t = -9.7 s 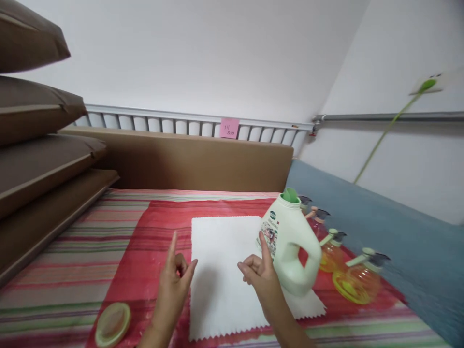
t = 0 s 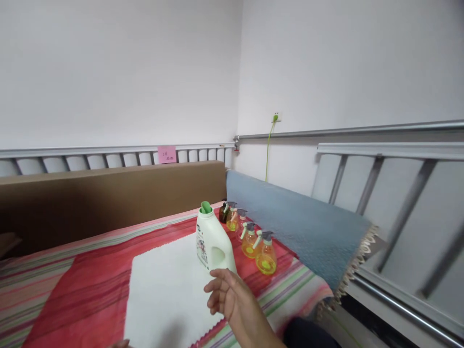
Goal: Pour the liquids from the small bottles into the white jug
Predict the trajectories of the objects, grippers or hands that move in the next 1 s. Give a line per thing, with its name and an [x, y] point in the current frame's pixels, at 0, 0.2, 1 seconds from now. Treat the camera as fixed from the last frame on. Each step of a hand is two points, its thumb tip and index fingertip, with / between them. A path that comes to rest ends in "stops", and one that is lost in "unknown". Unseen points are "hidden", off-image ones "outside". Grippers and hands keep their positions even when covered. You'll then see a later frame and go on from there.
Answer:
right hand: [228, 269]/[213, 274] [241, 266]/[225, 270] [262, 301]/[279, 247]

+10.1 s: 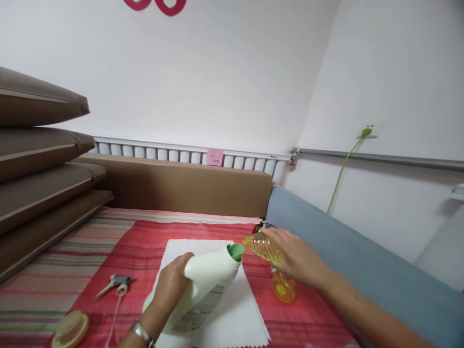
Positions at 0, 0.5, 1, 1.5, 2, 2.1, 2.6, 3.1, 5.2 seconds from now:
white detergent jug: [199, 288] [198, 290] [199, 289] [199, 288] [198, 289] [199, 289] [198, 290] [196, 292] [181, 274]
yellow ribbed spray bottle: [267, 248] [265, 250] [263, 247] [262, 247] [262, 247] [261, 246] [255, 244] [251, 244] outside
gray spray head with tube: [119, 282] [119, 282] [119, 282] [119, 282] [119, 282] [119, 282] [119, 282] [119, 282] [118, 260]
left hand: [184, 271]/[195, 259] [184, 271]/[195, 260] [184, 272]/[194, 260] [183, 272]/[194, 260] [183, 272]/[194, 260] [183, 273]/[194, 260] [184, 273]/[194, 260] [182, 274]/[193, 262] [130, 261]/[125, 268]
right hand: [277, 257]/[261, 231] [280, 255]/[258, 232] [278, 252]/[255, 231] [276, 251]/[254, 231] [275, 249]/[253, 230] [278, 247]/[252, 230] [263, 237]/[243, 231] [253, 240]/[239, 233] [197, 343]/[203, 308]

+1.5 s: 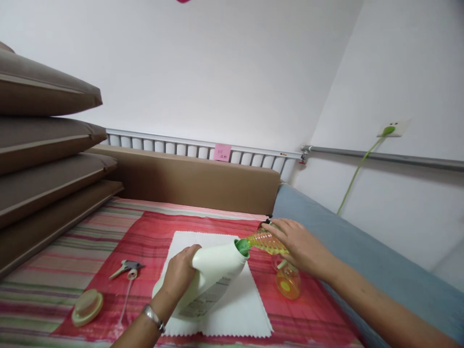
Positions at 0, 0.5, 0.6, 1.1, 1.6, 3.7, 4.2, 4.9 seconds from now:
white detergent jug: [207, 277] [206, 279] [206, 279] [206, 279] [204, 281] [190, 263] stops
yellow ribbed spray bottle: [270, 243] [270, 243] [270, 242] [264, 239] [260, 239] [207, 337] outside [178, 335]
gray spray head with tube: [129, 267] [129, 267] [129, 267] [129, 267] [129, 267] [129, 247] [122, 218] [154, 251]
left hand: [191, 262]/[202, 251] [191, 262]/[202, 252] [191, 262]/[202, 251] [192, 263]/[202, 252] [191, 264]/[201, 253] [141, 248]/[136, 254] [125, 229]/[125, 226] [157, 265]/[159, 256]
right hand: [285, 248]/[263, 227] [284, 246]/[262, 226] [287, 244]/[261, 226] [273, 233]/[253, 226] [263, 235]/[248, 228] [204, 328]/[209, 296] outside/[181, 319] outside/[183, 295]

